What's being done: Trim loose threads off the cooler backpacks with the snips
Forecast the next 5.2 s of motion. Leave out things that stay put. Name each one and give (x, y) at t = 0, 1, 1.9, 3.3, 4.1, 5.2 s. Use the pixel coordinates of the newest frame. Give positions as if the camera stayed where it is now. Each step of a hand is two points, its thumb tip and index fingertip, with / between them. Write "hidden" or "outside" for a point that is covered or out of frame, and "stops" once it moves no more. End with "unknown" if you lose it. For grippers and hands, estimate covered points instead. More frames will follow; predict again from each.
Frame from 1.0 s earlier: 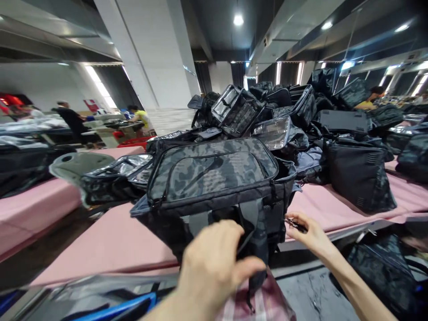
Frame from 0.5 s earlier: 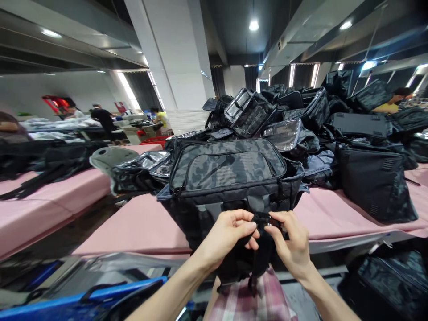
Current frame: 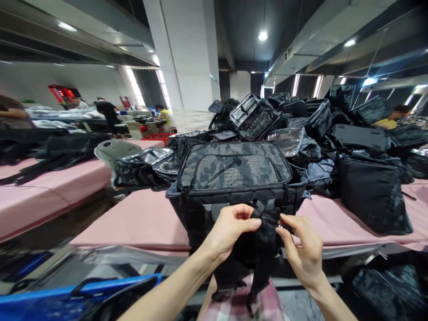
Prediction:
camouflage cooler backpack: (235, 205) (236, 201) (229, 202) (231, 201) (241, 214) (240, 211)
small black thread snips: (284, 226) (254, 215) (241, 216) (253, 202) (276, 191) (250, 238)
left hand: (264, 224)/(257, 221) (226, 228)/(226, 224) (225, 224)/(223, 221) (221, 221)/(222, 217) unknown
right hand: (282, 227)/(280, 218) (254, 219)/(250, 210) (241, 220)/(234, 212) (255, 204)/(252, 200) (276, 186)/(275, 191) (245, 240)/(243, 239)

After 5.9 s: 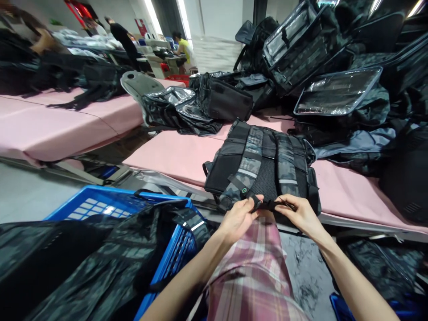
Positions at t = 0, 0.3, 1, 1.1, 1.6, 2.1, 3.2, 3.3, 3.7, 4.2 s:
small black thread snips: (285, 204) (283, 206) (281, 206) (279, 205) (287, 198) (253, 191) (267, 189) (276, 186) (261, 181) (268, 178)
left hand: (255, 199)/(260, 199) (257, 198)/(257, 199) (262, 197)/(260, 204) (261, 195)/(258, 203) (253, 197)/(251, 199) (239, 205)/(242, 200) (253, 187)/(254, 187) stops
right hand: (276, 208)/(275, 206) (273, 208)/(273, 209) (272, 209)/(272, 211) (270, 208)/(270, 210) (275, 196)/(269, 191) (244, 190)/(242, 190) (265, 189)/(263, 188) (266, 186)/(263, 185) (253, 185)/(250, 186) (259, 182)/(260, 178)

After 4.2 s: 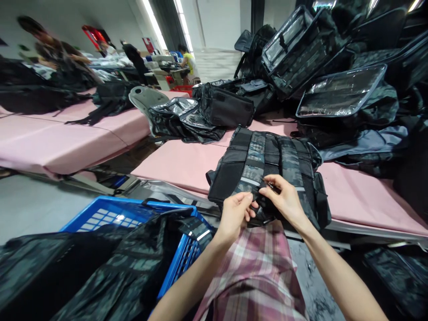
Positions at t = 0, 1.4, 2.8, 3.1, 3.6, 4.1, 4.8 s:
small black thread snips: (272, 186) (282, 203) (256, 215) (262, 216) (273, 218) (285, 221) (348, 246)
left hand: (256, 196)/(256, 199) (261, 197)/(264, 204) (229, 213)/(228, 216) (221, 210)/(223, 215) (225, 211)/(227, 216) (214, 212)/(219, 218) (326, 230)/(322, 230)
right hand: (262, 190)/(263, 186) (280, 203)/(277, 198) (257, 216)/(255, 208) (246, 210)/(245, 205) (241, 211)/(239, 207) (289, 224)/(286, 217) (338, 241)/(338, 236)

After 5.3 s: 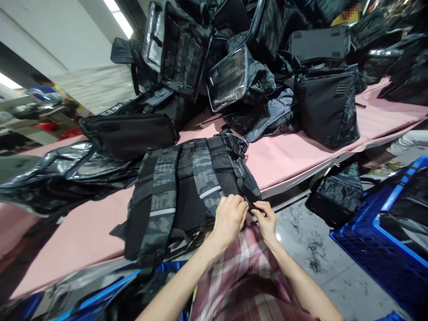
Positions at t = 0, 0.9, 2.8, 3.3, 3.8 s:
camouflage cooler backpack: (187, 198) (187, 193) hidden (181, 191) (193, 184)
small black thread snips: (259, 211) (241, 232) (281, 160) (254, 182) (253, 138)
left hand: (247, 206)/(246, 208) (169, 256)/(153, 237) unknown
right hand: (253, 209)/(253, 206) (239, 228)/(235, 212) (262, 161)/(260, 161) (241, 183)/(243, 173) (242, 141)/(245, 141)

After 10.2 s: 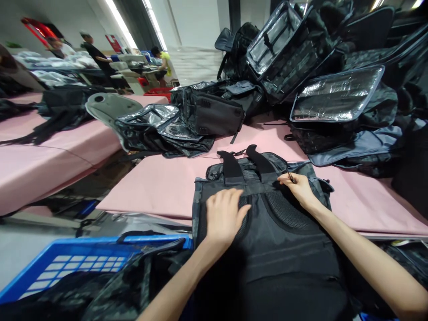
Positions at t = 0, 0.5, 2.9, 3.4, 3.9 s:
camouflage cooler backpack: (266, 243) (271, 246) (283, 264) (281, 263) (244, 259)
small black thread snips: (292, 178) (292, 181) (354, 229) (345, 244) (336, 227)
left hand: (242, 206)/(238, 195) (246, 197)/(246, 198) (237, 202)/(234, 196) (208, 245)/(208, 249) (205, 230)/(197, 223)
right hand: (281, 179)/(278, 181) (283, 183)/(280, 185) (340, 228)/(334, 216) (338, 240)/(332, 240) (330, 220)/(328, 225)

